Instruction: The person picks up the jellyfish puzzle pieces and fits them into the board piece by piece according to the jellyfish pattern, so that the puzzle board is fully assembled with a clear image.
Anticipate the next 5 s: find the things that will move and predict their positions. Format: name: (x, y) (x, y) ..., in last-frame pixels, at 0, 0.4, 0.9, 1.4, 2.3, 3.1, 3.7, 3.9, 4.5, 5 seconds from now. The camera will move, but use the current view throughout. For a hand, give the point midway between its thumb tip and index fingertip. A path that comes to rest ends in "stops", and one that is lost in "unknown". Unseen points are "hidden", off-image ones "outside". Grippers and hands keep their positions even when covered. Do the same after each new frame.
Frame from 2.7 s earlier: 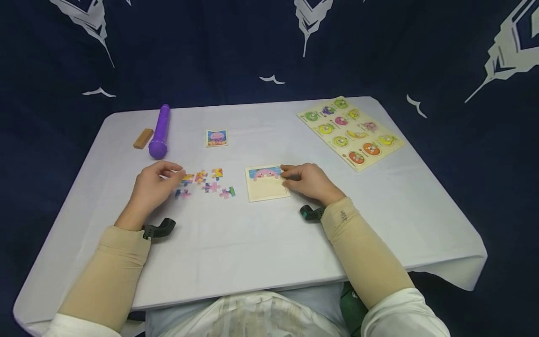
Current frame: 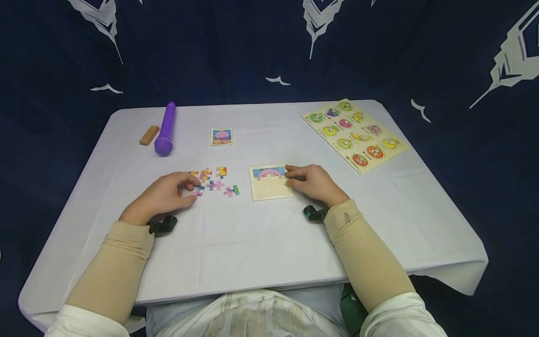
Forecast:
pink and blue puzzle piece: (197, 191) (197, 189) (197, 190) (199, 190) (199, 189) (198, 189) (220, 196) (229, 197) (254, 186) (275, 182)
left hand: (202, 193) (200, 193) (198, 192) (201, 191) (201, 189) (199, 184) (221, 192) (231, 192) (256, 181) (276, 178)

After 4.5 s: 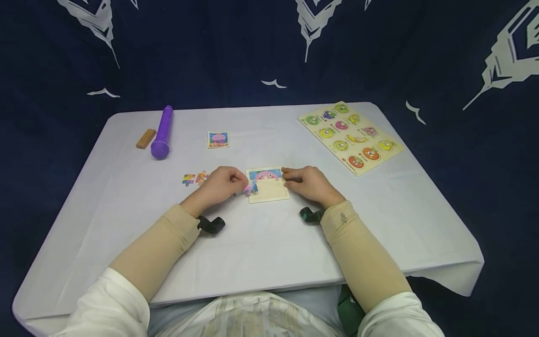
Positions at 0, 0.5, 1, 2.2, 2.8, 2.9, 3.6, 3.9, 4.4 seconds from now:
pink and blue puzzle piece: (250, 188) (271, 184) (278, 182) stops
left hand: (253, 183) (272, 180) (279, 178) (281, 178) (249, 160) (227, 160) (209, 183) (212, 188) (213, 190)

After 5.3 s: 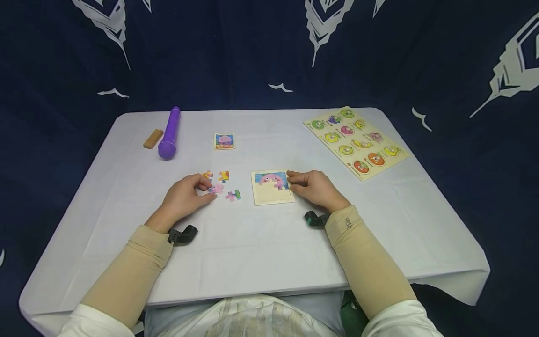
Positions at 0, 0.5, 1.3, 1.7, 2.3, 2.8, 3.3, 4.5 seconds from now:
pink and purple puzzle piece: (216, 189) (217, 188) (215, 189) (215, 189) (219, 188) (229, 189) (249, 187) (274, 184)
left hand: (218, 191) (220, 189) (219, 186) (217, 185) (220, 184) (231, 187) (252, 185) (275, 183)

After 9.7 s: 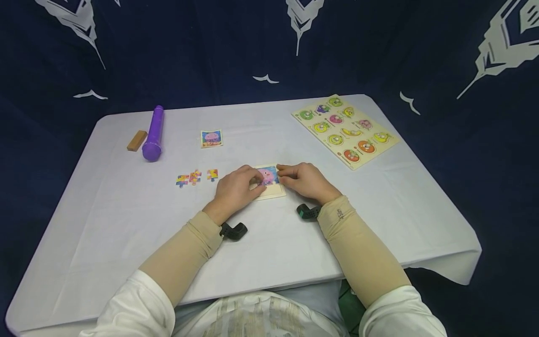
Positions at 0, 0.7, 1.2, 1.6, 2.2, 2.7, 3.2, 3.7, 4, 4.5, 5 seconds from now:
pink and green puzzle piece: hidden hidden (222, 194) (223, 193) (222, 192) (221, 193) (222, 193) (220, 192) (221, 195) (223, 193) (232, 189)
left hand: (270, 184) (268, 186) (218, 166) (225, 187) (228, 192) (229, 194) (227, 194) (228, 193) (227, 192) (226, 188) (237, 180)

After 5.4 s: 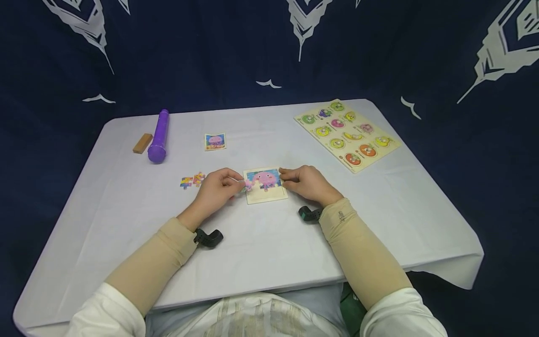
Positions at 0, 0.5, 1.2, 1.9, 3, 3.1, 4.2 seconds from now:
left hand: (249, 182) (256, 179) (258, 180) (257, 179) (253, 173) (249, 171) (186, 177)

